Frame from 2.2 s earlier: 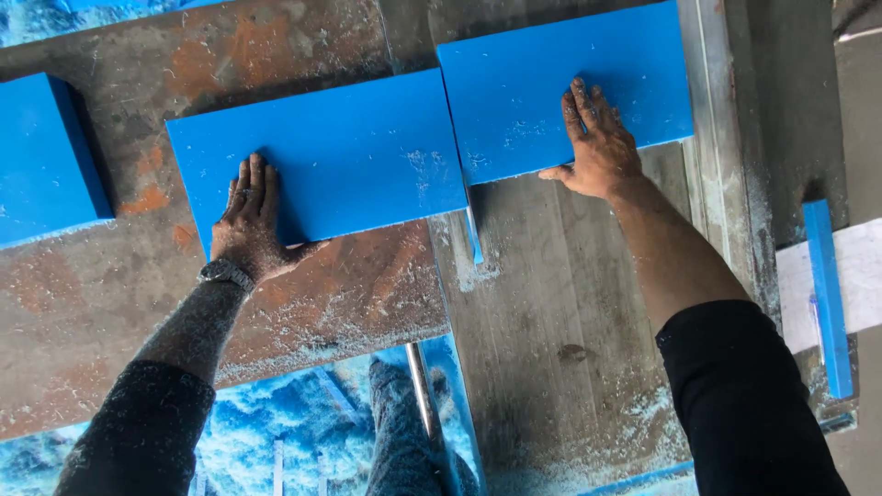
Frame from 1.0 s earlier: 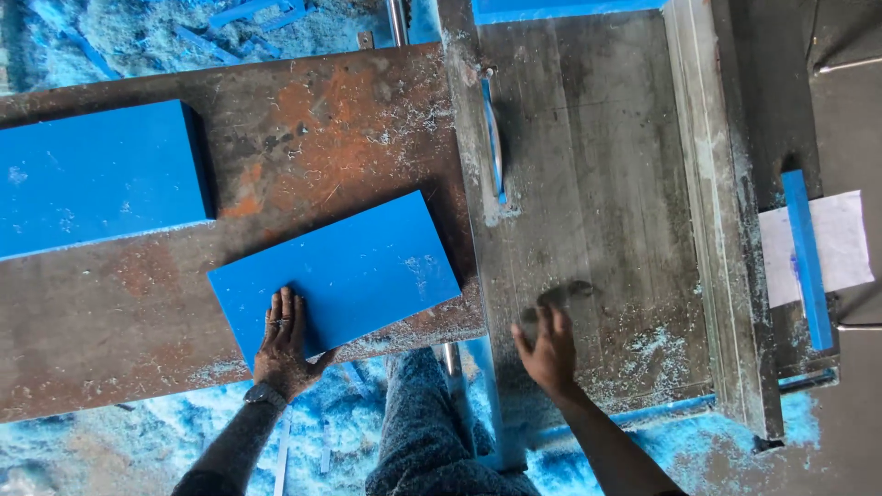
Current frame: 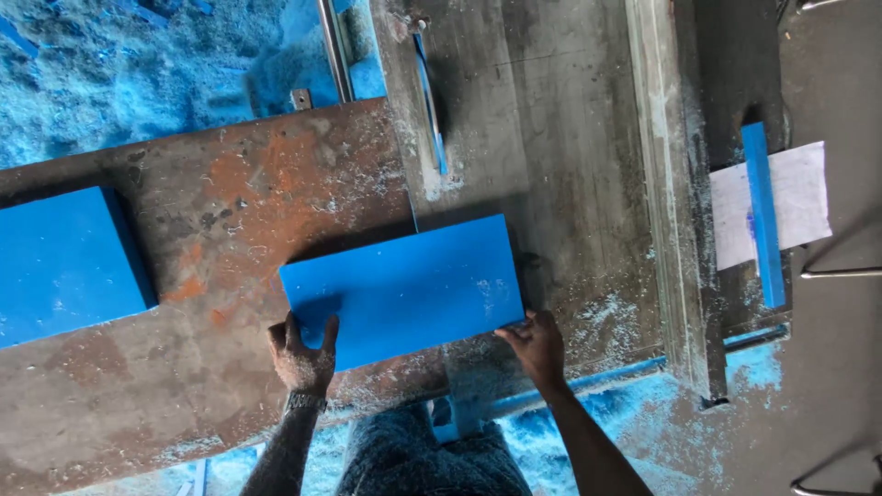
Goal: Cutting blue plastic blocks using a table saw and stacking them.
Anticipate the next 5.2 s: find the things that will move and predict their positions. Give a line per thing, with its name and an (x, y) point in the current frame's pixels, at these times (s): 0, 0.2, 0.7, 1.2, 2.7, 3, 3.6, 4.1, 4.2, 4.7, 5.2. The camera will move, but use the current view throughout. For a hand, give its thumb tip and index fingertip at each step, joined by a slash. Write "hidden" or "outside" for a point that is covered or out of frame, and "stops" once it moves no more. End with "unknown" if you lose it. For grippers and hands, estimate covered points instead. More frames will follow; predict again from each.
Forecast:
blue plastic block: (402, 291) (466, 269) (566, 229) (571, 219) (582, 174) (578, 170) (571, 161) (569, 150) (570, 146) (568, 131) (564, 124)
left hand: (338, 318)/(295, 314) (399, 307)/(356, 292) (489, 271)/(450, 247) (498, 267)/(454, 239) (516, 281)/(492, 248) (535, 326)/(516, 293) (541, 318)/(528, 275) (555, 308)/(540, 249) (558, 301)/(541, 242) (544, 275)/(544, 234) (553, 274)/(548, 236)
right hand: (491, 337)/(521, 317) (547, 307)/(572, 292) (624, 275)/(619, 275) (610, 260)/(625, 265) (542, 240)/(559, 165) (543, 231)/(561, 161) (541, 225)/(557, 153) (538, 217)/(553, 144) (538, 214)/(554, 140) (537, 203)/(554, 128) (534, 197)/(549, 121)

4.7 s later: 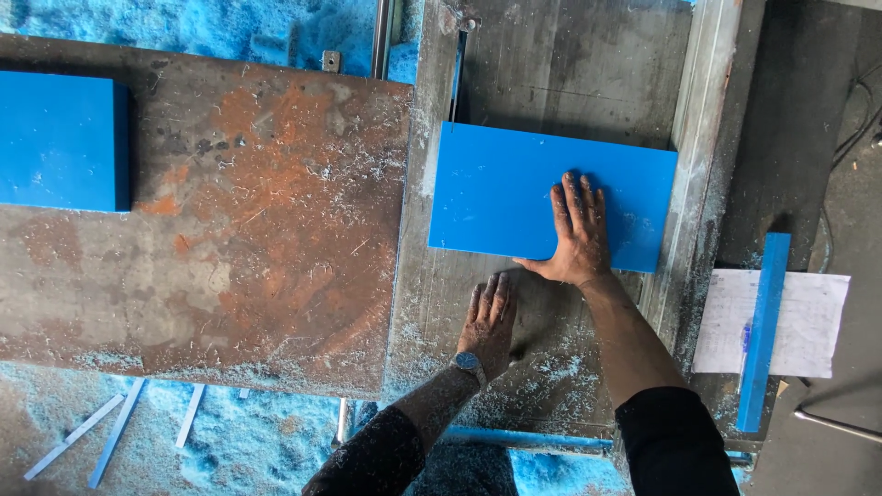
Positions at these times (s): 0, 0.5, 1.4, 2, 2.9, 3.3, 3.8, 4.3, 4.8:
blue plastic block: (553, 196) (551, 188) (550, 142) (549, 121) (569, 40) outside outside stops
left hand: (503, 328)/(514, 288) (511, 331)/(516, 291) (527, 362)/(512, 288) (515, 345)/(511, 290) (504, 327)/(514, 287) (489, 332)/(500, 301) (490, 394)/(485, 353) (269, 450)/(265, 418) (141, 412)/(134, 395)
right hand: (516, 255)/(551, 188) (516, 248)/(549, 179) (518, 214)/(551, 137) (518, 195)/(549, 117) (532, 122)/(565, 36) (541, 71)/outside (569, 260)/(589, 235) (443, 341)/(477, 328) (270, 360)/(280, 341)

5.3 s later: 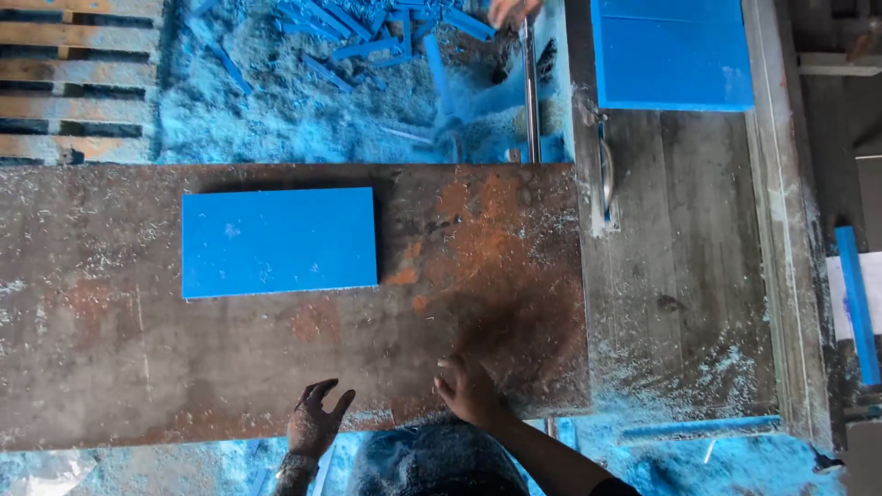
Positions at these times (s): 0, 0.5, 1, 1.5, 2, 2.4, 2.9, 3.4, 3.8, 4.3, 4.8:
blue plastic block: (280, 242) (280, 242) (282, 256) (342, 230) (358, 190) (362, 182) (357, 179) (354, 158) (351, 138) stops
left hand: (350, 395)/(335, 385) (264, 305)/(233, 303) (228, 279)/(186, 284) (305, 277)/(269, 277) (339, 260)/(293, 246) (333, 255)/(294, 242) (333, 255)/(293, 240) (332, 247)/(303, 236) (317, 299)/(302, 297) (315, 297)/(302, 298) (314, 260)/(295, 256)
right hand: (436, 380)/(441, 362) (416, 318)/(425, 302) (392, 314)/(406, 303) (424, 306)/(448, 302) (444, 320)/(458, 318) (438, 304)/(446, 306) (441, 303)/(451, 313) (455, 296)/(452, 292) (442, 282)/(455, 271) (447, 283)/(459, 280) (445, 273)/(451, 282)

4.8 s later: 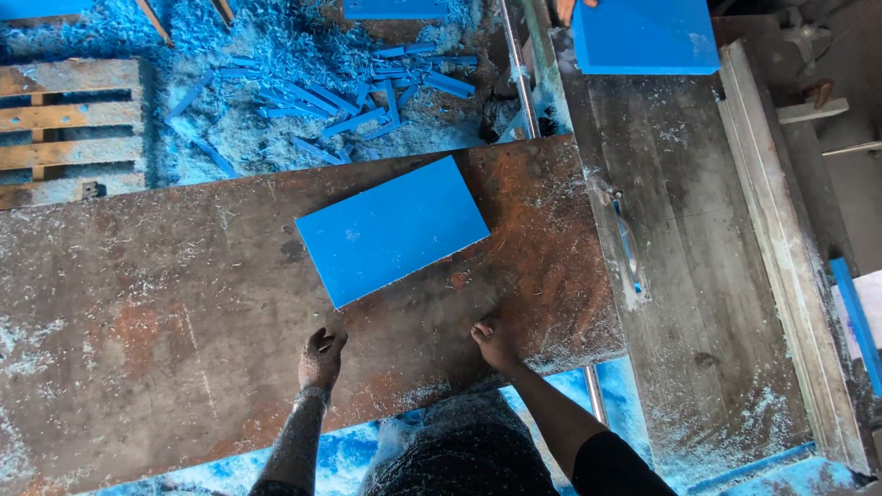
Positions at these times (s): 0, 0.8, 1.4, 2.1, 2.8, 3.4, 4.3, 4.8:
blue plastic block: (645, 32) (645, 32) (645, 32) (645, 32) (645, 32) (645, 32) (417, 184) (417, 161)
blue plastic block: (614, 72) (614, 72) (614, 72) (614, 72) (614, 72) (614, 72) (614, 72) (394, 122)
blue plastic block: (393, 230) (395, 223) (405, 212) stops
left hand: (348, 337)/(324, 333) (378, 306)/(340, 306) (349, 350)/(348, 347) (346, 355)/(347, 354) (349, 360)/(351, 359) (353, 355)/(347, 356) (371, 222)/(336, 217) (351, 185)/(321, 181)
right hand: (473, 328)/(479, 336) (471, 339)/(480, 346) (475, 328)/(483, 333) (472, 325)/(481, 331) (438, 307)/(444, 300) (439, 344)/(449, 342) (478, 145)/(494, 143) (464, 104)/(481, 117)

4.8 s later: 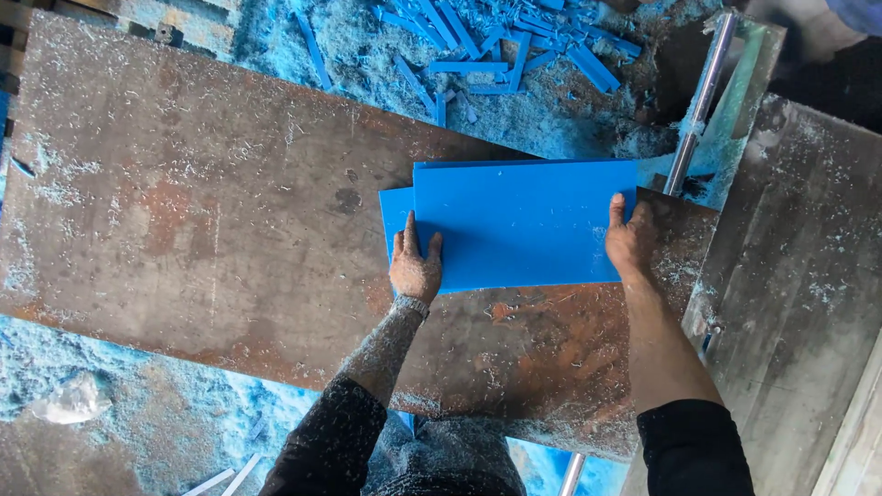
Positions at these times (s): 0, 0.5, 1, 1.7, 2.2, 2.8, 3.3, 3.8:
blue plastic block: (525, 226) (491, 253) (363, 386) (352, 451) outside outside outside outside
blue plastic block: (524, 207) (489, 244) (358, 379) (343, 458) outside outside outside outside
blue plastic block: (397, 215) (490, 238) (370, 359) (357, 435) outside outside outside outside
left hand: (439, 238)/(410, 213) (408, 267)/(388, 267) (300, 426)/(294, 428) outside outside outside outside outside
right hand: (616, 198)/(625, 212) (575, 217)/(577, 237) (427, 313)/(455, 313) (362, 383)/(386, 351) outside/(335, 486) outside outside outside

